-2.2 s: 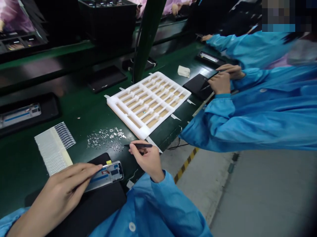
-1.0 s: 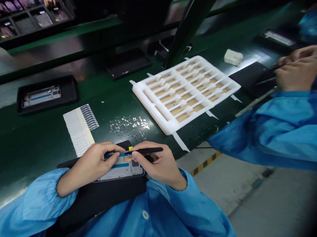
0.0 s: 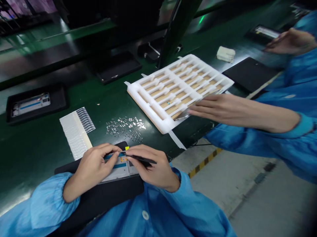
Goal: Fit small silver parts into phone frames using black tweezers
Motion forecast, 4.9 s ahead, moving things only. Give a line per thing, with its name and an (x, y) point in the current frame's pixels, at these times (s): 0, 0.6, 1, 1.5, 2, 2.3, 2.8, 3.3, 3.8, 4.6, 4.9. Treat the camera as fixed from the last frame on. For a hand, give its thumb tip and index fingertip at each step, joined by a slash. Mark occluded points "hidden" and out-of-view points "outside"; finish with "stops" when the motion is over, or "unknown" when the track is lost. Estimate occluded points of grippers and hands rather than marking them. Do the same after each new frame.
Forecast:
black tweezers: (140, 158) (138, 158) (147, 154) (158, 159) (143, 172) (134, 164) (130, 164) (126, 169) (162, 154) stops
left hand: (118, 152)/(122, 152) (98, 139)/(98, 139) (88, 133)/(88, 136) (98, 139)/(97, 139) (117, 156)/(116, 157) (108, 164)/(110, 161) (107, 165)/(111, 161) (111, 164)/(117, 156) (114, 171)/(116, 160) unknown
right hand: (130, 158)/(124, 156) (130, 158)/(125, 156) (138, 153)/(133, 152) (148, 155)/(137, 161) (131, 159)/(127, 162) (137, 154)/(130, 153) (131, 154)/(128, 152) (128, 159)/(126, 154) (152, 149)/(145, 146) (170, 149)/(150, 153) (169, 149)/(149, 153)

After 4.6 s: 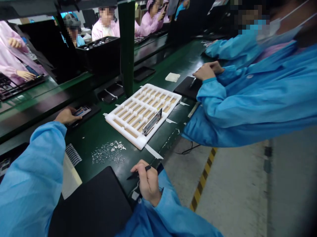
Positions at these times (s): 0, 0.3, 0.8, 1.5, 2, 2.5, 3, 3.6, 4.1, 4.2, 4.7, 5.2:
black tweezers: (140, 172) (137, 172) (140, 168) (138, 156) (137, 157) (138, 157) (137, 155) (135, 156) (136, 156) (137, 155) (136, 152) (133, 153)
silver phone frame with blue strips: (153, 122) (153, 122) (155, 119) (106, 188) (104, 189) (104, 188) (101, 197) stops
right hand: (141, 164)/(130, 172) (140, 165)/(129, 172) (143, 160)/(133, 168) (128, 157)/(130, 155) (128, 157)/(130, 156) (129, 158)/(130, 156) (128, 155)/(129, 153) (128, 158)/(127, 157) (128, 156)/(127, 155) (130, 155)/(129, 154) (127, 153)/(130, 152) (127, 154)/(127, 152)

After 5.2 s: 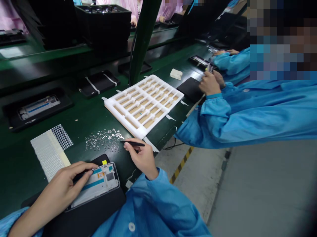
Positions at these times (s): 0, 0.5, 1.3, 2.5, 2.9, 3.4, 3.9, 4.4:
black tweezers: (132, 143) (138, 143) (119, 164) (115, 169) (114, 174) (115, 170) (122, 167) (113, 189)
left hand: (96, 173)/(100, 168) (95, 173)/(101, 168) (93, 171)/(101, 168) (96, 170)/(100, 171) (95, 170)/(101, 168) (71, 156)/(72, 155) (64, 150)/(63, 154) (90, 181)/(92, 178)
right hand: (126, 143)/(125, 141) (130, 142)/(130, 140) (108, 169)/(106, 168) (107, 170)/(101, 170) (107, 174)/(98, 172) (107, 172)/(101, 172) (114, 167)/(109, 166) (111, 178)/(98, 179)

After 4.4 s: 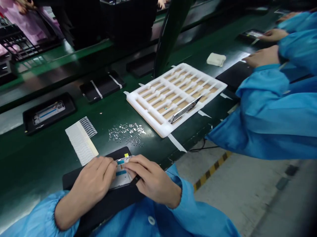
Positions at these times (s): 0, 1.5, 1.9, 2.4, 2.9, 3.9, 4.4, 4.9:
black tweezers: (136, 179) (129, 178) (169, 151) (169, 151) (171, 150) (160, 143) (160, 145) (164, 143)
silver phone frame with blue strips: (118, 173) (117, 173) (118, 172) (95, 83) (69, 107) stops
silver phone frame with blue strips: (185, 109) (185, 109) (185, 109) (185, 109) (185, 109) (121, 162) stops
left hand: (115, 168)/(116, 165) (111, 171)/(119, 163) (114, 183)/(114, 171) (94, 92)/(88, 88) (155, 92)/(150, 89) (104, 173)/(119, 161) (105, 177)/(119, 164) (108, 177)/(121, 165)
right hand: (134, 169)/(122, 167) (134, 169)/(125, 160) (179, 144)/(160, 146) (174, 145)/(156, 147) (176, 145)/(156, 146) (151, 142)/(149, 140) (151, 145)/(149, 143) (153, 143)/(153, 141)

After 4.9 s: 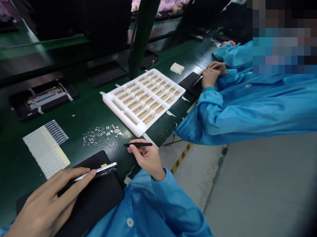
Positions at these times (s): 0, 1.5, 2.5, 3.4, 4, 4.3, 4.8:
black tweezers: (139, 144) (111, 163) (110, 182) (138, 145) (137, 147) (137, 145) (136, 144)
silver phone frame with blue strips: (96, 173) (90, 186) (89, 186) (91, 185) stops
left hand: (78, 192)/(93, 175) (90, 170)/(98, 168) (91, 171)/(99, 167) (93, 170)/(98, 165) stops
right hand: (129, 145)/(130, 143) (101, 170)/(99, 168) (103, 181)/(91, 179) (127, 145)/(130, 146) (126, 147)/(127, 146) (126, 146)/(127, 145) (126, 145)/(126, 143)

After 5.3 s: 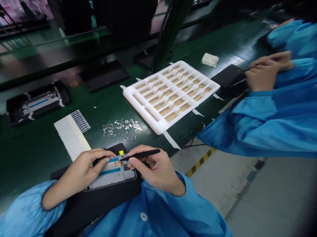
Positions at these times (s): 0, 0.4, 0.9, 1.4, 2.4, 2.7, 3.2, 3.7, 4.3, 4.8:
black tweezers: (141, 155) (132, 154) (132, 153) (133, 158) (141, 156) (146, 156) (134, 174) (129, 168) (122, 168) (126, 176)
left hand: (111, 158)/(118, 157) (110, 158)/(118, 157) (112, 158)/(117, 158) (114, 157)/(117, 158) (85, 132)/(84, 132) (85, 132)/(83, 134) (104, 162)/(104, 163) (105, 166)/(106, 161) (105, 170)/(114, 161) (105, 168)/(115, 160)
right hand: (129, 159)/(127, 157) (121, 157)/(120, 156) (122, 156)/(121, 155) (124, 159)/(120, 157) (132, 156)/(127, 155) (135, 156)/(131, 153) (118, 168)/(114, 166) (129, 156)/(120, 157) (124, 157)/(122, 158) (130, 165)/(121, 159)

